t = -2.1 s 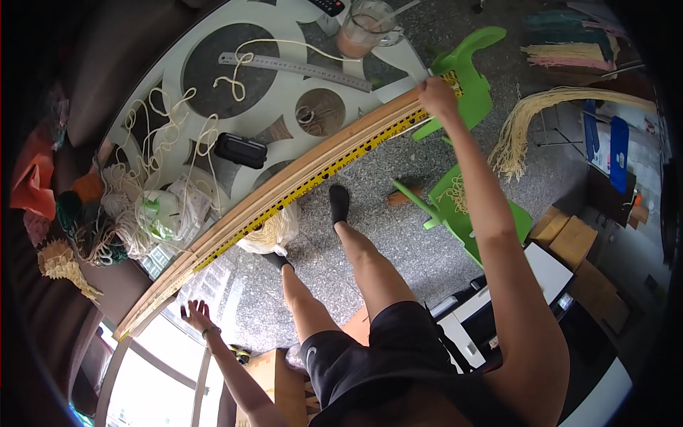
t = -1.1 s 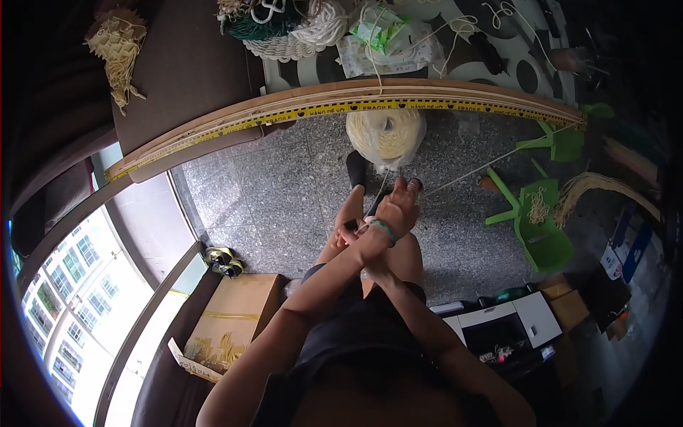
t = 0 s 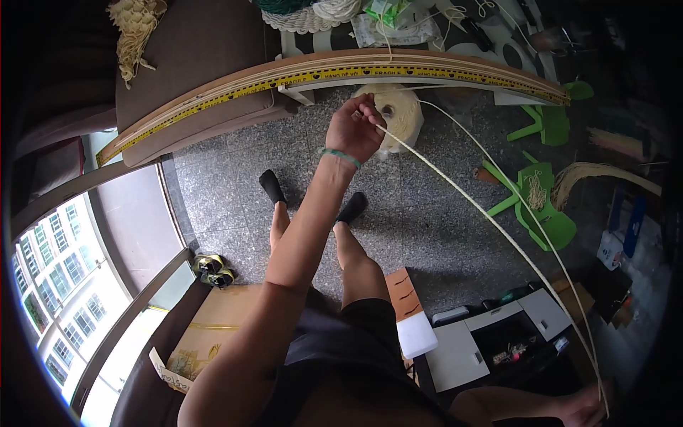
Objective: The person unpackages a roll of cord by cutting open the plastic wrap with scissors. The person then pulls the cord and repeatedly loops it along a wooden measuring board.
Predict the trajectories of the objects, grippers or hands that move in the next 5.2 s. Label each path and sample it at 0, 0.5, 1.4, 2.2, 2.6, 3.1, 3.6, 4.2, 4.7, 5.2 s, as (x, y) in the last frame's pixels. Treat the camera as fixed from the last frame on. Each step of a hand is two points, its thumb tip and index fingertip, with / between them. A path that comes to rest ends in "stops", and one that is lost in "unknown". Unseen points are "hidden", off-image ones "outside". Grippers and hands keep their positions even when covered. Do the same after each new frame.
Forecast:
cream cord: (496, 224) (216, 168) (112, 155) (194, 124) (315, 157) (527, 197) (581, 131) (537, 99) (519, 81) (414, 111)
small black cord guide: hidden hidden (107, 154) (273, 106) (517, 194) hidden (658, 174) (566, 87) (500, 85) (424, 158)
small black cord guide: hidden hidden hidden (126, 146) (173, 143) (222, 143) (263, 109) (372, 136) hidden hidden

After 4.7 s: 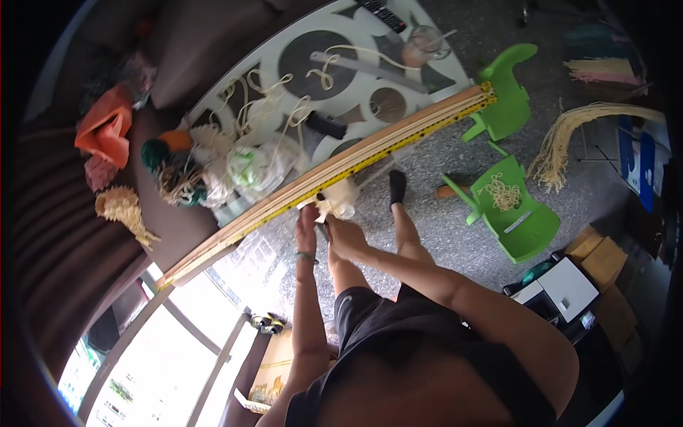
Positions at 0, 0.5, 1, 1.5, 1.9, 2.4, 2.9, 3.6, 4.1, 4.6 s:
cream cord: (357, 189) (258, 305) (279, 347) (264, 399) (197, 372) (168, 305) (178, 294) (245, 328) (322, 342) (397, 187)
small black cord guide: (323, 227) (264, 330) (297, 419) outside outside (163, 320) (167, 305) (296, 388) outside (545, 148)
small black cord guide: hidden hidden hidden hidden hidden hidden hidden (209, 298) (229, 297) (249, 291)
left hand: (312, 212)/(318, 209) (255, 268)/(256, 275) (233, 254)/(233, 262) (218, 271)/(217, 278) (184, 287)/(184, 292) (158, 285)/(160, 286) (168, 281)/(173, 283) (205, 292)/(210, 293) (228, 288)/(231, 288) (221, 273)/(241, 264)
right hand: (327, 226)/(333, 225) (259, 335)/(268, 330) (297, 426)/(299, 418) outside outside (164, 324)/(167, 324) (168, 308)/(170, 310) (291, 386)/(301, 394) outside (551, 147)/(544, 145)

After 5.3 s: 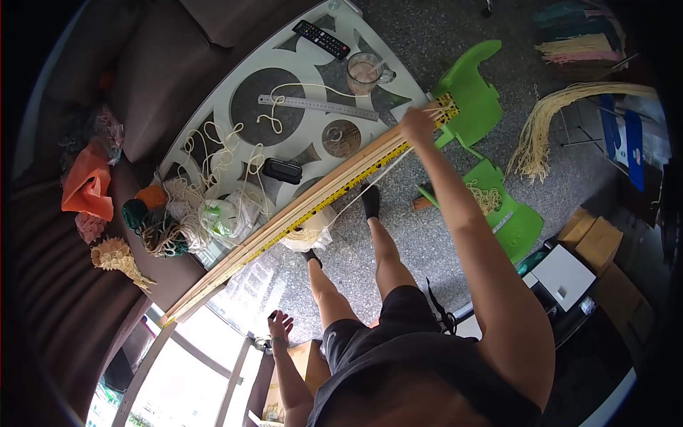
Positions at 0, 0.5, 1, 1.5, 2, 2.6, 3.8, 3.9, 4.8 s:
cream cord: (374, 181) (290, 271) (239, 365) (276, 423) outside (178, 361) (202, 363) (216, 373) (316, 408)
small black cord guide: (339, 266) (265, 297) (255, 380) outside outside (170, 381) outside outside hidden
small black cord guide: (272, 316) (251, 324) (229, 331) (206, 338) hidden hidden (188, 321) (191, 328) (221, 336)
left hand: (278, 310)/(276, 310) (252, 287)/(261, 280) (218, 342)/(223, 350) (201, 333)/(201, 338) (193, 352)/(191, 350) (170, 340)/(170, 341) (184, 320)/(189, 319) (188, 327)/(194, 326) (220, 331)/(224, 331)
right hand: (406, 120)/(408, 123) (263, 303)/(270, 301) (253, 385)/(256, 381) outside unknown

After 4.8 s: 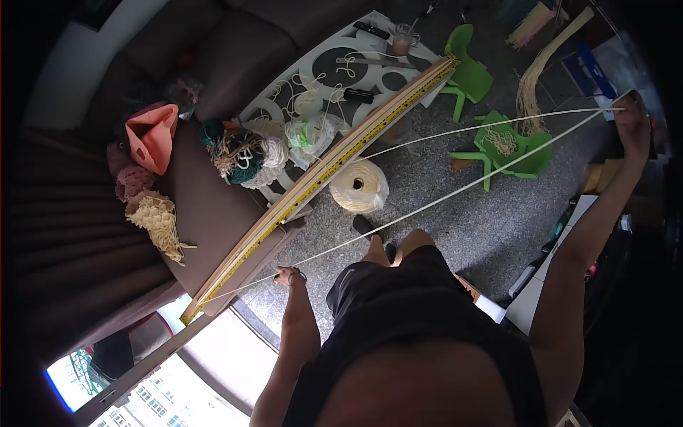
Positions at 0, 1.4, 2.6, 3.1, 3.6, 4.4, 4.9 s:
cream cord: (448, 195) (441, 94) (366, 155) (374, 230) (472, 308) (330, 391) (202, 349)
small black cord guide: hidden hidden (343, 186) (419, 247) (598, 372) outside (190, 391)
small black cord guide: (276, 278) (335, 197) hidden hidden hidden hidden hidden
left hand: (278, 267)/(281, 273) (345, 188)/(335, 199) (337, 175)/(345, 180) (327, 204)/(327, 211) (304, 209)/(306, 212) (220, 293)/(220, 296) (188, 317)/(190, 318)
right hand: (636, 102)/(628, 88) (458, 61)/(460, 63) (347, 185)/(344, 192) (421, 245)/(407, 249) (600, 375)/(600, 361) unknown

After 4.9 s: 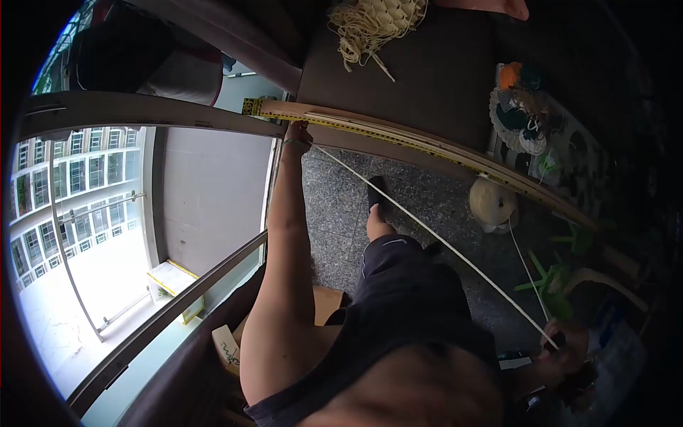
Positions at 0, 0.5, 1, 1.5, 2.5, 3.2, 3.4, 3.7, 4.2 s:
cream cord: (432, 233) (373, 163) (409, 177) (414, 217) (432, 221) (432, 213) (431, 214) (430, 217) hidden
small black cord guide: (555, 343) (465, 205) (498, 259) (512, 302) (512, 293) (510, 291) (509, 292) (506, 295) hidden
small black cord guide: hidden hidden (324, 111) hidden hidden (412, 137) (414, 135) (416, 135) hidden
left hand: (302, 120)/(303, 124) (305, 104)/(300, 108) (331, 110)/(325, 111) (399, 130)/(402, 127) (414, 141)/(415, 138) (413, 141)/(410, 137) (415, 141)/(410, 136) (418, 142)/(414, 134) (418, 147)/(416, 138)
right hand: (563, 361)/(545, 350) (472, 209)/(462, 219) (505, 252)/(502, 264) (519, 299)/(513, 307) (517, 289)/(513, 298) (516, 288)/(511, 297) (515, 290)/(509, 298) (512, 293)/(506, 299) unknown

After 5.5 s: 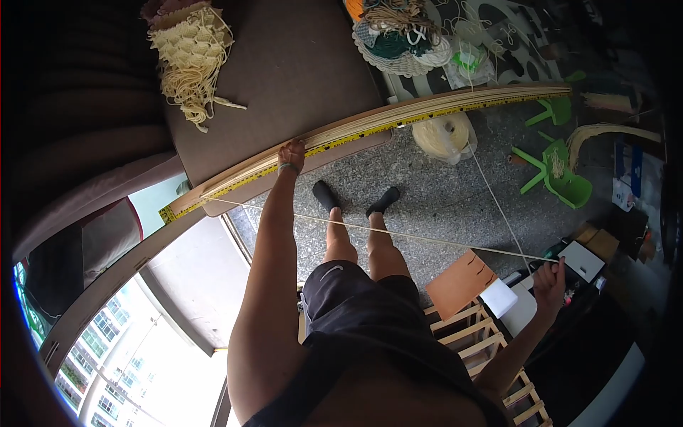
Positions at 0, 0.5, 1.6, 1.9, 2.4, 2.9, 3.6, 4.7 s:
cream cord: (390, 233) (492, 239) (555, 117) (552, 100) (554, 95) (559, 114) (569, 201) (609, 309)
small black cord guide: (557, 264) hidden (603, 114) (576, 97) (567, 107) (551, 123) (592, 227) hidden
small black cord guide: hidden hidden (451, 80) (504, 137) (534, 115) (535, 133) (533, 169) hidden
left hand: (301, 150)/(302, 146) (312, 154)/(298, 140) (459, 82)/(450, 84) (508, 140)/(502, 140) (540, 122)/(532, 118) (527, 133)/(520, 138) (535, 158)/(539, 162) (418, 138)/(431, 138)
right hand: (563, 260)/(556, 272) (649, 262)/(645, 269) (604, 114)/(603, 110) (577, 96)/(576, 95) (561, 81)/(561, 83) (553, 121)/(548, 126) (596, 225)/(586, 228) unknown

